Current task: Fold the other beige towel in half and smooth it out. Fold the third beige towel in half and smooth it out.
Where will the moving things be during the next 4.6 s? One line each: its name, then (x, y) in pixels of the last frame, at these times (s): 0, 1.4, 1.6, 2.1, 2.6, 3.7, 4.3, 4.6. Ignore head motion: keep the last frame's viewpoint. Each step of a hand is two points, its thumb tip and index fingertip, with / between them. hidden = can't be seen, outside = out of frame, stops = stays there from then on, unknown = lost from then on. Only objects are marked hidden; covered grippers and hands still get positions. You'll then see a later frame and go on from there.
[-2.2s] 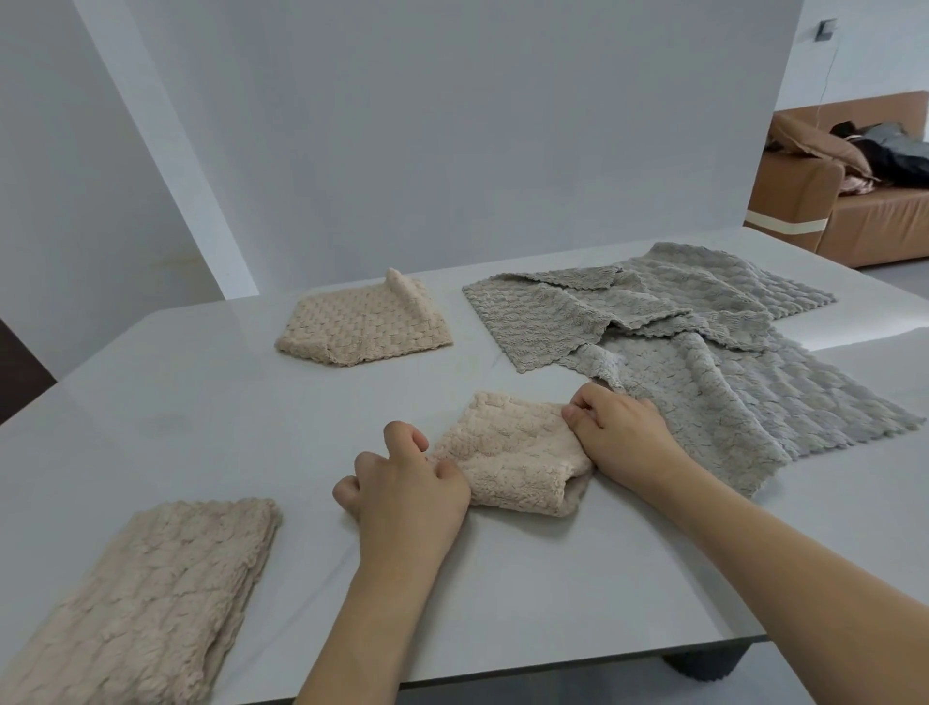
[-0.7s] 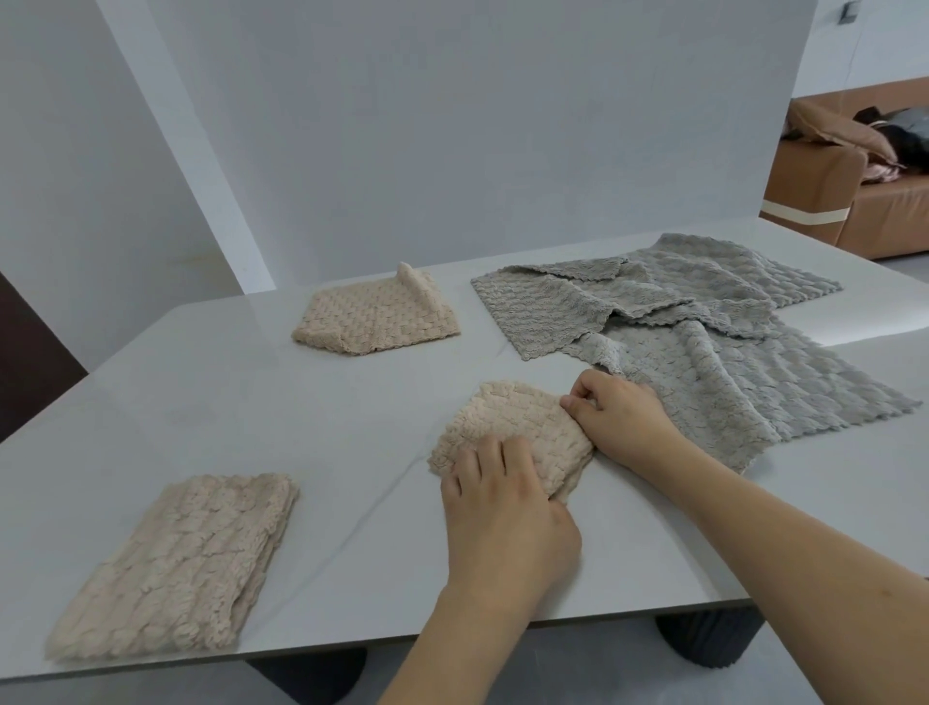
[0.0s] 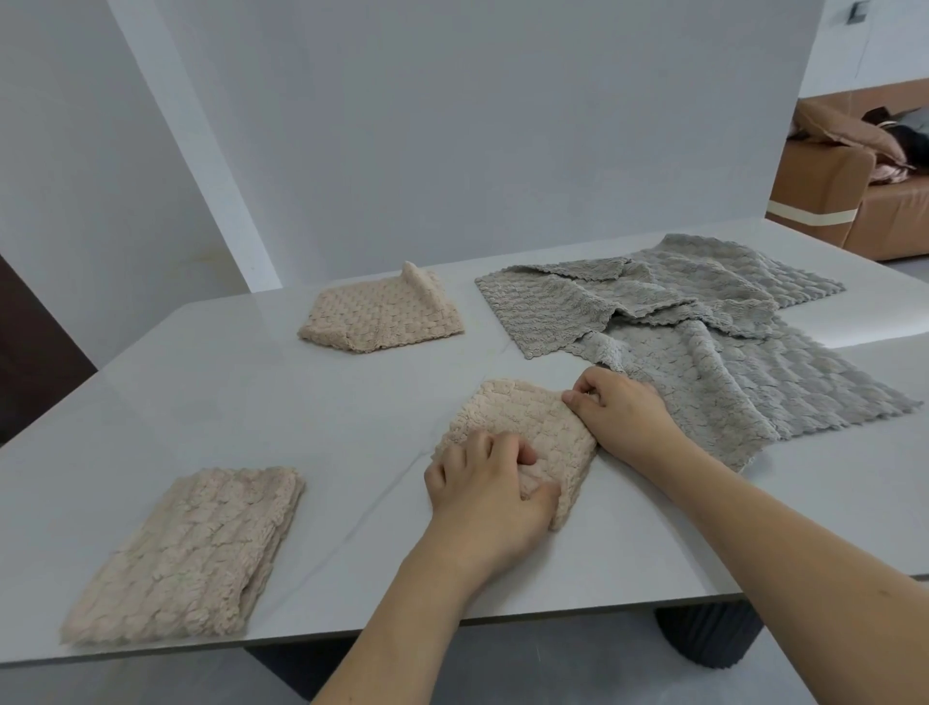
light beige textured towel: (520, 439) (257, 344) (176, 368) (110, 396) (84, 401) stops
beige textured towel: (382, 311) (382, 311) (382, 311) (382, 311) (382, 311) (432, 307) (506, 465) (493, 451)
left hand: (551, 477)/(534, 458) (179, 324)/(187, 328) (100, 353)/(99, 354) (38, 397)/(38, 400) (116, 352)/(110, 337) (331, 202)/(295, 204) (395, 361)/(389, 363) (382, 343)/(388, 335)
right hand: (566, 388)/(577, 399) (286, 325)/(287, 332) (206, 347)/(207, 351) (138, 373)/(149, 380) (263, 326)/(261, 316) (463, 195)/(482, 211) (562, 307)/(575, 319) (540, 324)/(533, 315)

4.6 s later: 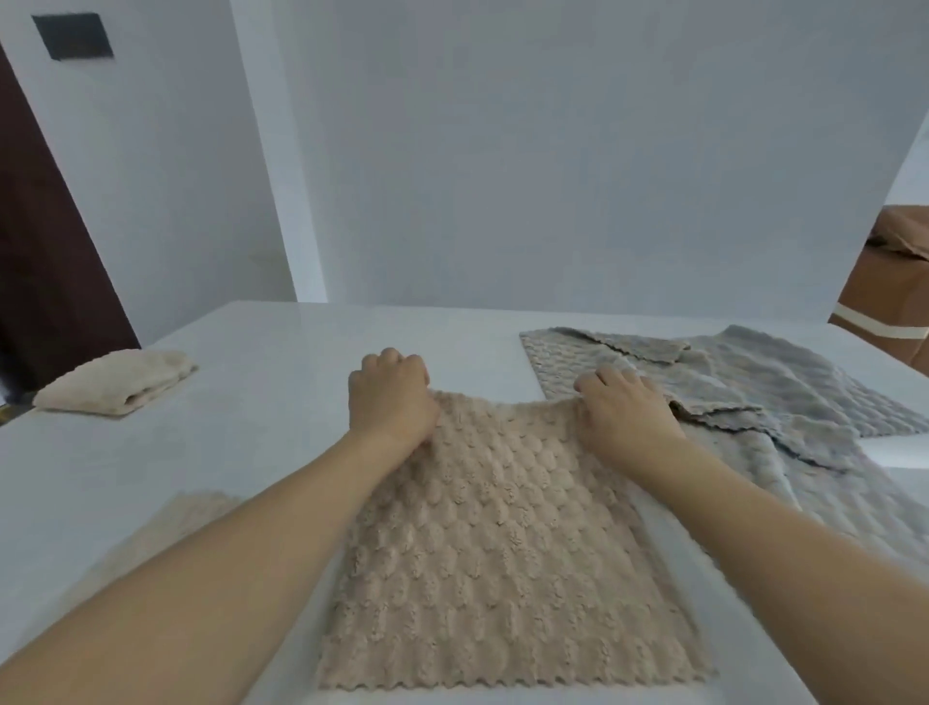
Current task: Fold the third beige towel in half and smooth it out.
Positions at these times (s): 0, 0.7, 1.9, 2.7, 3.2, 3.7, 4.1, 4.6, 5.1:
beige textured towel: (511, 531) (500, 542) (497, 546) (497, 546) (497, 546) (497, 546) (488, 549) (510, 607) (509, 541)
left hand: (417, 390)/(425, 381) (433, 443)/(429, 417) (442, 469)/(432, 415) (433, 450)/(422, 419) (429, 511)/(414, 463) (426, 598)/(419, 518) (406, 655)/(419, 661) (404, 613)/(392, 640) (436, 458)/(435, 469)
right hand: (588, 403)/(581, 390) (555, 449)/(560, 418) (560, 492)/(566, 446) (559, 456)/(566, 423) (569, 507)/(580, 463) (618, 583)/(619, 521) (603, 667)/(563, 620) (642, 652)/(645, 662) (607, 474)/(608, 488)

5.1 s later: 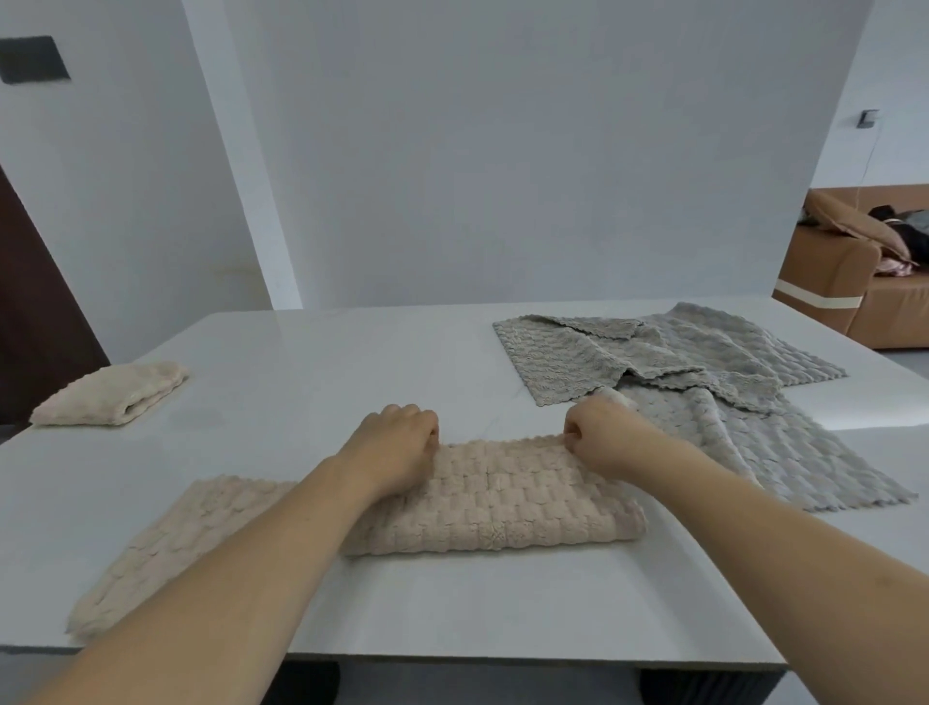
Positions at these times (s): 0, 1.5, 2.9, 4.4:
beige textured towel: (496, 497) (495, 484) (486, 487) (505, 543)
left hand: (427, 431)/(427, 441) (452, 422)/(446, 413) (446, 481)/(435, 440) (479, 667)/(474, 591)
right hand: (575, 432)/(577, 444) (540, 411)/(543, 394) (540, 468)/(545, 431) (533, 477)/(541, 446)

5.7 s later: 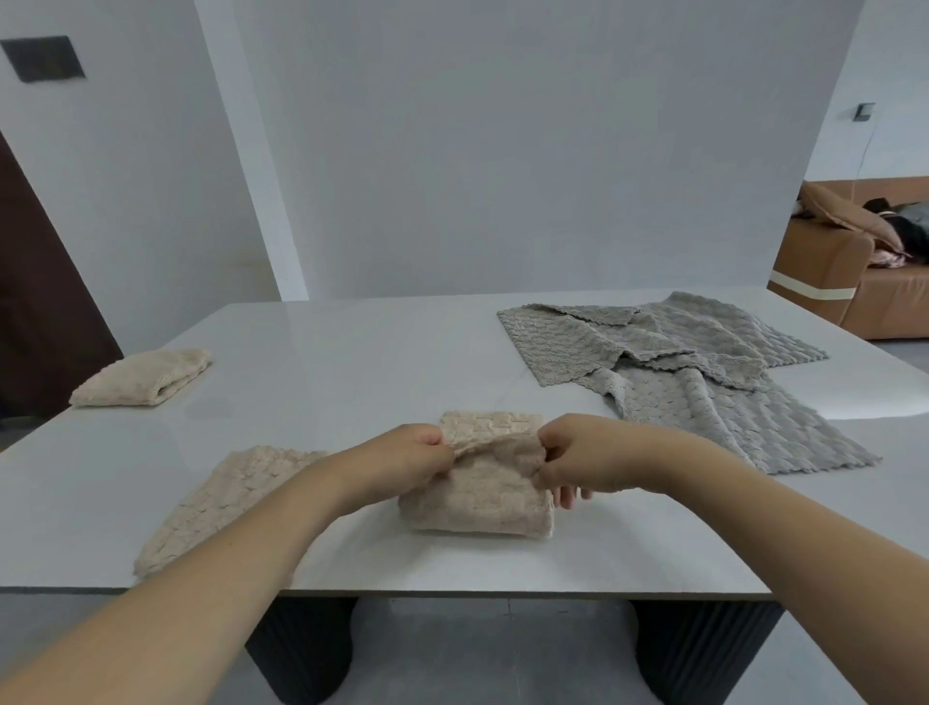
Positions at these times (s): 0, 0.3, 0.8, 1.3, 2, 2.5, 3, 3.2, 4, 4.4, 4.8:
beige textured towel: (482, 477) (488, 460) (490, 459) (503, 464) (515, 461) (508, 457) (504, 441) (500, 444) (498, 440) (497, 443) (503, 452)
left hand: (449, 460)/(441, 465) (465, 416)/(462, 422) (477, 418)/(469, 417) (470, 429)/(452, 436) (476, 443)/(463, 452) (460, 440)/(445, 460) (526, 487)/(513, 472) (562, 493)/(515, 471) (514, 485)/(510, 475) (518, 490)/(508, 473) (509, 477)/(518, 482)
right hand: (538, 481)/(543, 484) (519, 416)/(535, 438) (523, 407)/(526, 404) (496, 409)/(529, 431) (515, 408)/(551, 432) (517, 401)/(553, 429) (518, 403)/(553, 431) (518, 402)/(553, 431) (525, 398)/(558, 429) stops

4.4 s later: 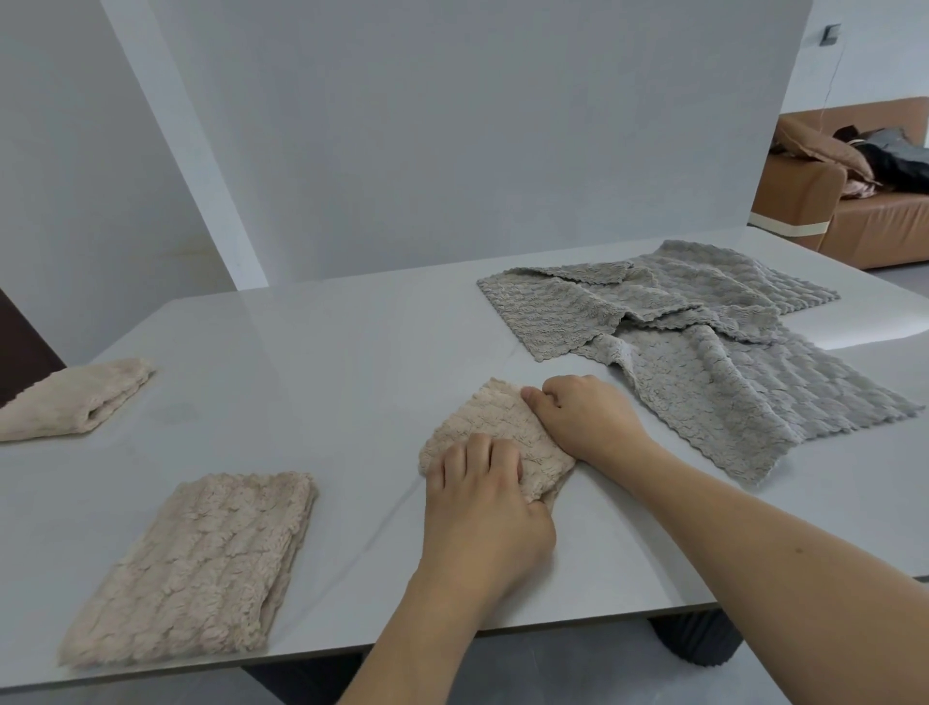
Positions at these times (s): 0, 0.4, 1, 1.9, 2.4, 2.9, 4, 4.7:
beige textured towel: (496, 436) (504, 446) (509, 448) (511, 446) (521, 447) (521, 417) (450, 387) (330, 297)
left hand: (528, 491)/(515, 473) (516, 479)/(526, 481) (538, 497)/(520, 468) (555, 491)/(516, 467) (489, 364)/(490, 406) (462, 357)/(457, 388) (377, 334)/(377, 351) (290, 269)/(291, 284)
right hand: (525, 382)/(560, 415) (525, 381)/(562, 414) (525, 379)/(564, 413) (530, 372)/(564, 410) (531, 370)/(567, 401) (546, 352)/(562, 379) (497, 323)/(492, 351) (363, 268)/(369, 282)

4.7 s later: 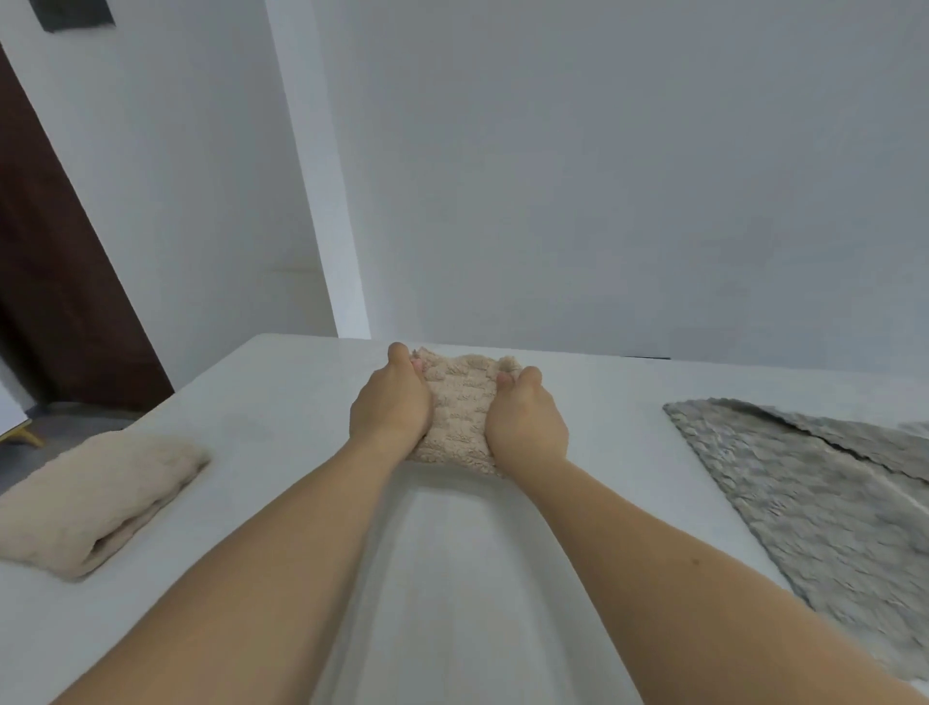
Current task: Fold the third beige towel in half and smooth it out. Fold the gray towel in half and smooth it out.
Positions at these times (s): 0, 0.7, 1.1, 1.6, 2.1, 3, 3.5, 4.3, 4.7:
beige textured towel: (460, 410) (445, 364) (446, 368) (435, 362) stops
small gray textured towel: (820, 501) (820, 501) (820, 501) (820, 501) (799, 541) hidden outside outside outside
left hand: (412, 354)/(407, 372) (404, 333)/(401, 340) (407, 334)/(386, 343) (615, 396)/(607, 396) (693, 400)/(681, 400) unknown
right hand: (515, 372)/(515, 390) (479, 339)/(482, 357) (495, 341)/(502, 335) (706, 387)/(702, 367) (807, 418)/(788, 410) unknown

